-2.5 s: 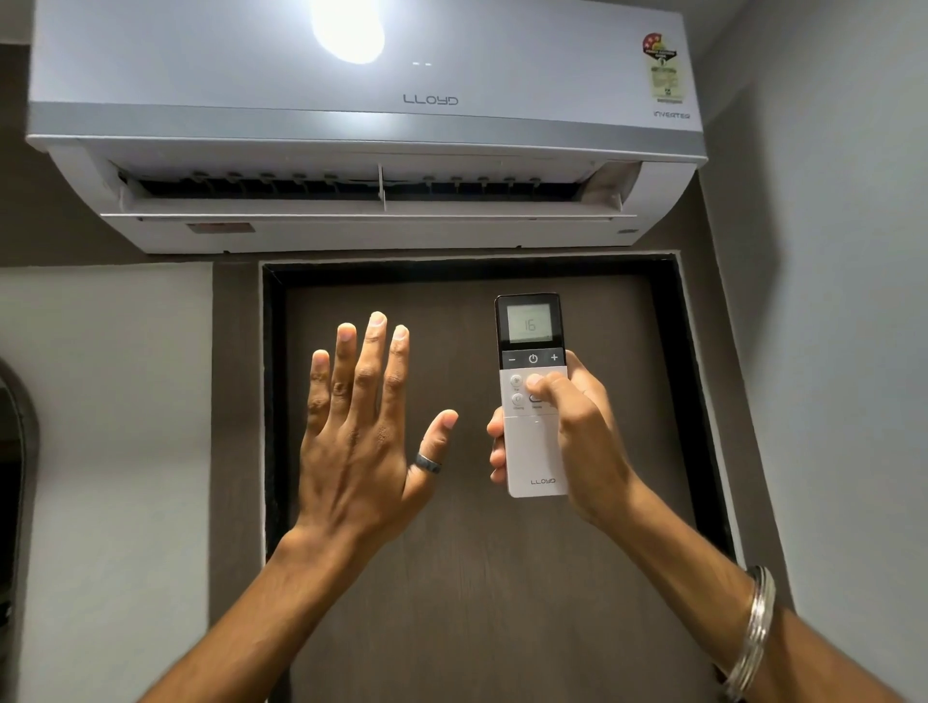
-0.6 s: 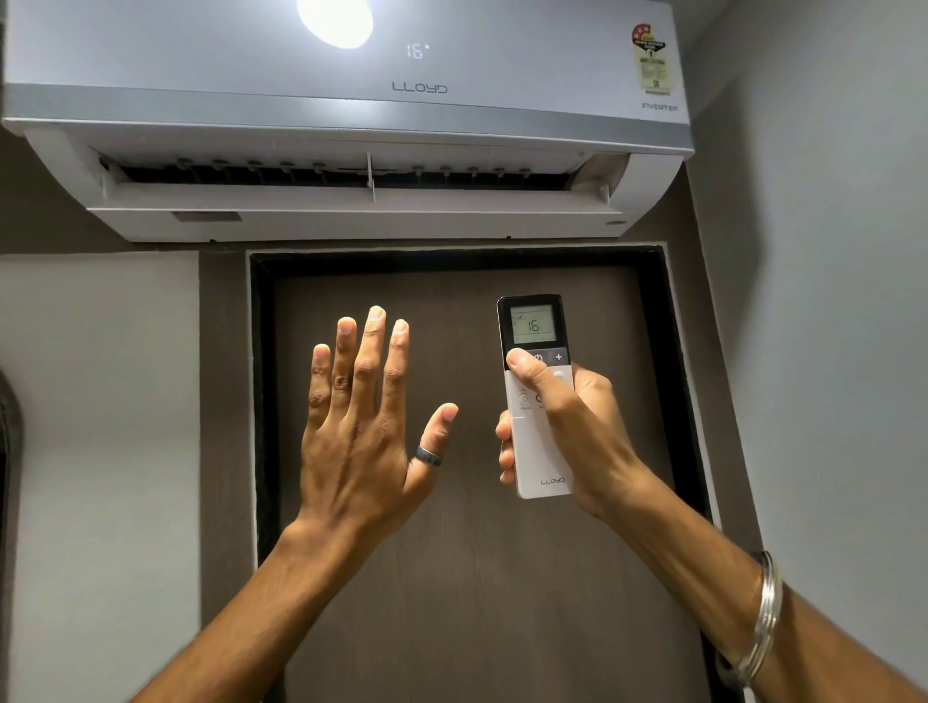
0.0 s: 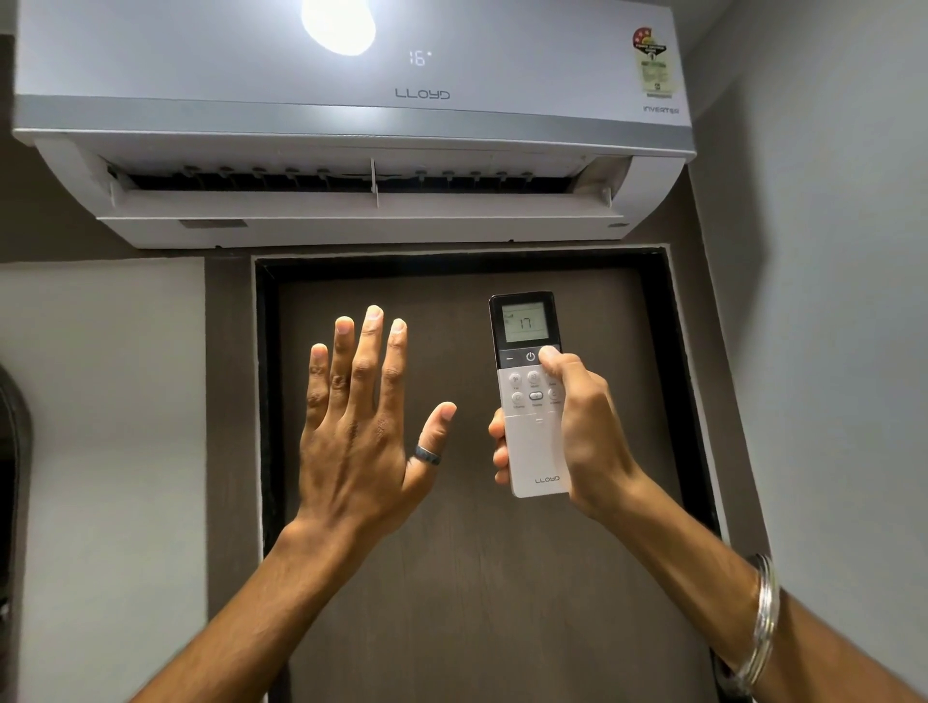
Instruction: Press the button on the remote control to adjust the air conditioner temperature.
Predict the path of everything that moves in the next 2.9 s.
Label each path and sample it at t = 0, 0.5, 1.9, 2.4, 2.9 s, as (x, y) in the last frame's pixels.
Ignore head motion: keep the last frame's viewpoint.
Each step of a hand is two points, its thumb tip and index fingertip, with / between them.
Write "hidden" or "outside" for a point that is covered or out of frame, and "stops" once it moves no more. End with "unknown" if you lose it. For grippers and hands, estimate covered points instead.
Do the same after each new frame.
white air conditioner remote: (534, 396) (538, 391) (535, 393) (538, 387) (556, 402)
left hand: (442, 400)/(388, 323) (448, 396)/(395, 319) (442, 397)/(391, 324) (450, 392)/(400, 320) (470, 409)/(419, 336)
right hand: (543, 351)/(501, 393) (547, 347)/(507, 389) (544, 351)/(506, 389) (548, 346)/(507, 384) (513, 386)/(545, 376)

